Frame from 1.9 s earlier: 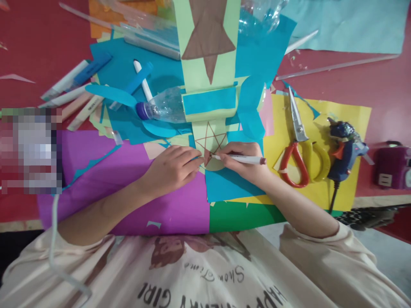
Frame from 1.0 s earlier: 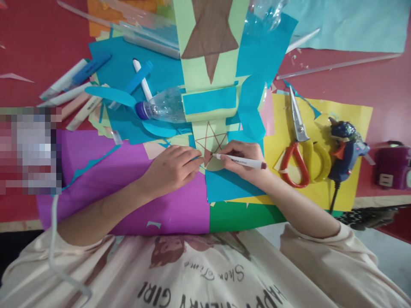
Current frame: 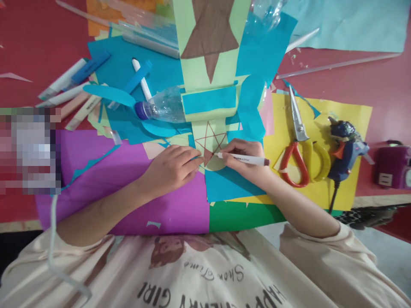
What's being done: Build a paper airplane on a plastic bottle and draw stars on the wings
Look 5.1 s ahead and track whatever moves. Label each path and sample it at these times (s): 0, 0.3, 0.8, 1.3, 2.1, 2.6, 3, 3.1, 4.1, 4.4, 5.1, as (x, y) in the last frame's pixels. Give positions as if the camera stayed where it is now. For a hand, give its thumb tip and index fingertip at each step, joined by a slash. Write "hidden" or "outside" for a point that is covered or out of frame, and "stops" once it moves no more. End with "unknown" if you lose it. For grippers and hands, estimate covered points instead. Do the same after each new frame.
white marker with brown end: (241, 158) (239, 164) (239, 144) (234, 146) (235, 151) (234, 146) (235, 151) (236, 148) (236, 149) (237, 146) (237, 150)
right hand: (221, 156)/(223, 162) (219, 161)/(221, 166) (220, 143)/(219, 139) (217, 144)/(220, 144) (215, 150)/(221, 152) (217, 144)/(218, 144) (216, 150)/(218, 153) (217, 146)/(218, 150) (218, 147)/(218, 152) (219, 143)/(220, 145) (217, 148)/(221, 155)

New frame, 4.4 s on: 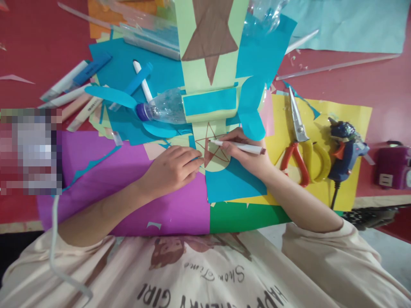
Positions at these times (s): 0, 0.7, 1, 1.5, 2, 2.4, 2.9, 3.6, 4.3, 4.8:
right hand: (219, 144)/(220, 146) (218, 149)/(221, 156) (221, 144)/(221, 150) (219, 148)/(222, 154) (220, 147)/(223, 155) (222, 142)/(221, 145) (222, 148)/(223, 155) (223, 142)/(225, 150) (223, 140)/(221, 144) (221, 148)/(226, 157)

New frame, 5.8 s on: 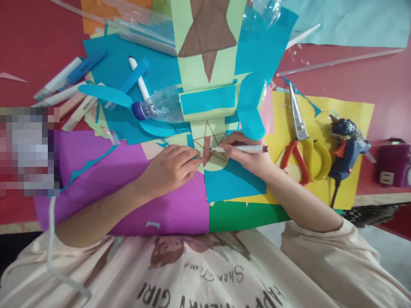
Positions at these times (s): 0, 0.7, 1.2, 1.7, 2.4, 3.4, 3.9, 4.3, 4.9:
white marker with brown end: (240, 149) (241, 143) (240, 149) (244, 142) (242, 147) (242, 143) (243, 148) (243, 144) (246, 141)
right hand: (224, 146)/(228, 155) (226, 138)/(223, 143) (225, 146)/(232, 155) (230, 138)/(231, 145) (225, 144)/(232, 153) (229, 140)/(231, 147) (228, 145)/(233, 155) (229, 140)/(229, 148) (231, 132)/(227, 140)

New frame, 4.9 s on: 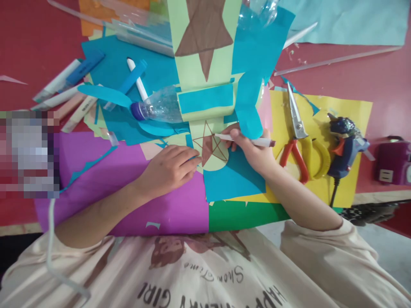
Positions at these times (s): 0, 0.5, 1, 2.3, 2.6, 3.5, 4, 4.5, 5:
right hand: (229, 132)/(226, 139) (223, 139)/(222, 141) (225, 147)/(229, 153) (227, 137)/(230, 144) (227, 141)/(229, 147) (228, 143)/(231, 151) (228, 141)/(231, 149) (231, 141)/(232, 150) (227, 144)/(232, 153)

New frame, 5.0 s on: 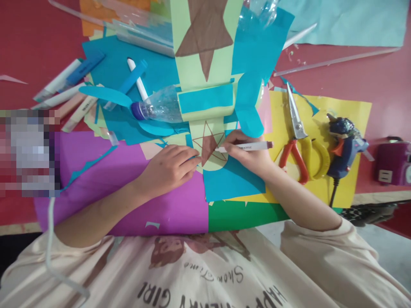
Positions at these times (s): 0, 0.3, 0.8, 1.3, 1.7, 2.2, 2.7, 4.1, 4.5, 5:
left hand: (194, 164)/(200, 162) (197, 171)/(208, 163) (201, 177)/(212, 168) (203, 179)/(212, 168) (203, 179)/(213, 168) (203, 178)/(212, 168) (203, 178)/(213, 168) stops
right hand: (227, 144)/(231, 153) (227, 137)/(222, 143) (215, 143)/(227, 153) (216, 145)/(228, 152) (217, 145)/(230, 153) (218, 145)/(231, 153) (218, 144)/(232, 151) (219, 147)/(233, 154) (220, 143)/(234, 151) (223, 144)/(237, 150)

